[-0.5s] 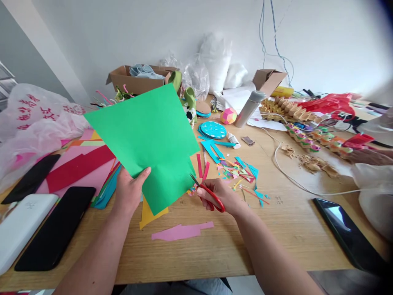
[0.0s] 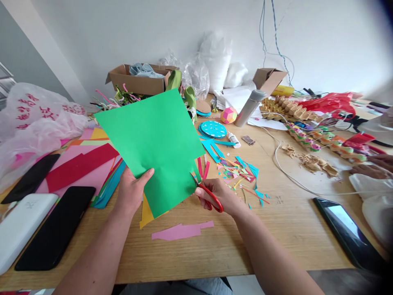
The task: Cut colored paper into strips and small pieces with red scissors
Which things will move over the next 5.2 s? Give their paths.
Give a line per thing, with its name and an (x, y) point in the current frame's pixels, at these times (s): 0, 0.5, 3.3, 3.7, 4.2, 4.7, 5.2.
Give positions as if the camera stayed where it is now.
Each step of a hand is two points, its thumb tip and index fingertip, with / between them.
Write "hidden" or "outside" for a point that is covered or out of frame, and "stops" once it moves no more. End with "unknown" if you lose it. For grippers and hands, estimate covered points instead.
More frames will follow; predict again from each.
large green paper sheet: (157, 147) (156, 148) (164, 151) (163, 151) (165, 153) (167, 155) (164, 157)
red scissors: (208, 193) (208, 193) (206, 192) (207, 192) (207, 192) (207, 192) (229, 194)
right hand: (192, 191)/(203, 199) (193, 192)/(204, 200) (190, 190)/(203, 194) (190, 190)/(204, 194) (191, 191)/(204, 194) (191, 190)/(204, 194) (213, 199)/(224, 193)

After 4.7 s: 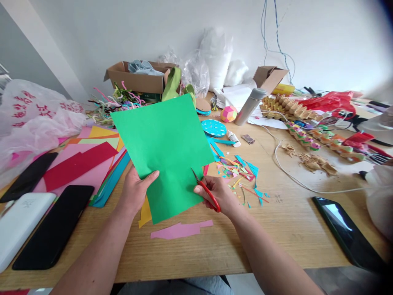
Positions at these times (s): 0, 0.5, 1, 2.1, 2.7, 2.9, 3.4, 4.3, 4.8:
red scissors: (206, 191) (228, 193) (229, 183) (238, 183) (228, 180) (229, 179) (226, 181) (224, 181) (223, 178)
right hand: (190, 189)/(204, 193) (212, 198)/(224, 191) (215, 196)/(225, 184) (230, 202)/(237, 186) (217, 195)/(229, 181) (217, 195)/(230, 180) (213, 195)/(230, 182) (211, 196)/(232, 181) (211, 194)/(229, 177)

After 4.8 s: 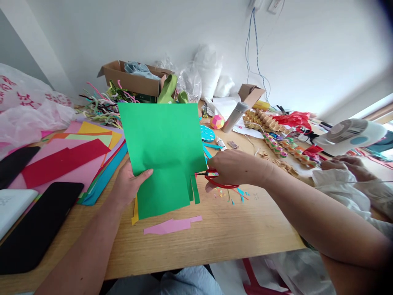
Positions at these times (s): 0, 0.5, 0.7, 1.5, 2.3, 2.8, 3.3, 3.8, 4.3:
large green paper sheet: (163, 157) (165, 158) (164, 158) (164, 158) (163, 157) (153, 148) (145, 145) (143, 144) (139, 142)
red scissors: (213, 176) (214, 172) (214, 172) (214, 176) (211, 177) (215, 178) (219, 269) (212, 262) (194, 262)
left hand: (154, 170)/(147, 152) (154, 171)/(150, 154) (153, 171)/(149, 154) (155, 171)/(152, 155) (155, 170)/(151, 154) (149, 164)/(142, 148) (147, 162)/(137, 149) (146, 162)/(136, 149) (143, 161)/(133, 148)

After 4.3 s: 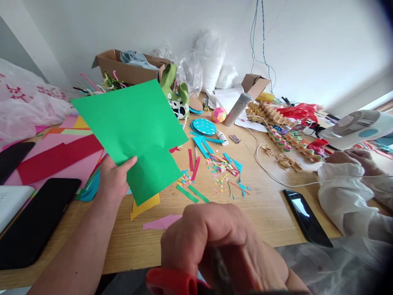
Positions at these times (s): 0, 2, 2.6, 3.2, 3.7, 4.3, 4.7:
large green paper sheet: (136, 136) (44, 142) (9, 128) (12, 142) (42, 147) (67, 150) (67, 150)
yellow paper piece: (142, 208) (142, 208) (142, 208) (142, 208) (142, 208) (142, 208) (152, 191)
light blue paper piece: hidden (127, 184) (127, 184) (127, 184) (127, 184) (127, 184) (126, 173)
left hand: (141, 157)/(130, 143) (60, 148)/(46, 144) (57, 140)/(40, 135) (41, 146)/(48, 129) unknown

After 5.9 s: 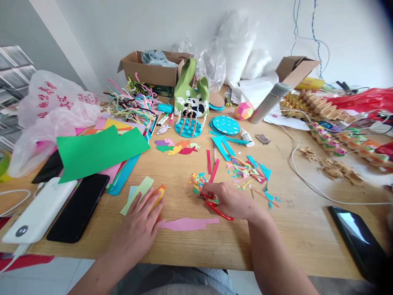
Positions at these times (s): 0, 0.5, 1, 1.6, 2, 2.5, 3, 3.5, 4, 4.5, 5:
red scissors: (214, 206) (227, 200) (222, 188) (227, 178) (229, 208) (247, 183) (243, 185) (241, 185) (241, 185) (239, 187) (237, 187)
yellow paper piece: (157, 199) (149, 215) (137, 236) stops
orange paper piece: (160, 205) (157, 200) (155, 195) stops
pale green paper piece: (140, 192) (149, 195) stops
pile of colorful paper bits: (198, 179) (198, 179) (203, 178) (201, 176) (203, 183) (202, 176) (199, 175) (196, 174) (194, 174) (178, 174) (163, 173)
left hand: (162, 218)/(165, 202) (172, 211)/(178, 195) (200, 210)/(206, 195) (213, 204)/(216, 187) (199, 189)/(203, 173) (215, 208)/(219, 185) (214, 209)/(214, 180) (212, 204)/(207, 177) (212, 201)/(208, 177) (191, 191)/(184, 170) (180, 191)/(174, 169)
right hand: (210, 202)/(209, 202) (223, 196)/(220, 197) (220, 185)/(218, 183) (227, 178)/(225, 176) (225, 208)/(221, 202) (234, 185)/(239, 182) (229, 183)/(234, 181) (228, 184)/(234, 181) (227, 185)/(232, 182) (227, 185)/(230, 183) (225, 186)/(227, 183)

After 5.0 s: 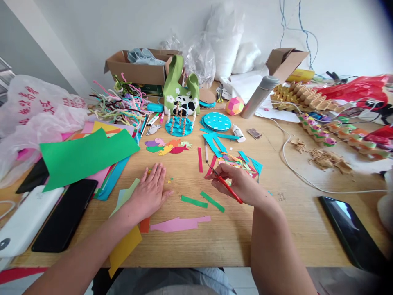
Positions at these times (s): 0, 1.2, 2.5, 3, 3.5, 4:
pile of colorful paper bits: (154, 175) (154, 182) (147, 172) (146, 171) (147, 170) hidden
left hand: (171, 191)/(165, 170) (159, 182)/(156, 164) (132, 189)/(151, 185) (131, 180)/(144, 168) (143, 190)/(149, 169) (151, 195)/(157, 170)
right hand: (213, 184)/(215, 181) (211, 184)/(212, 181) (208, 186)/(207, 182) (208, 186)/(206, 183) unknown

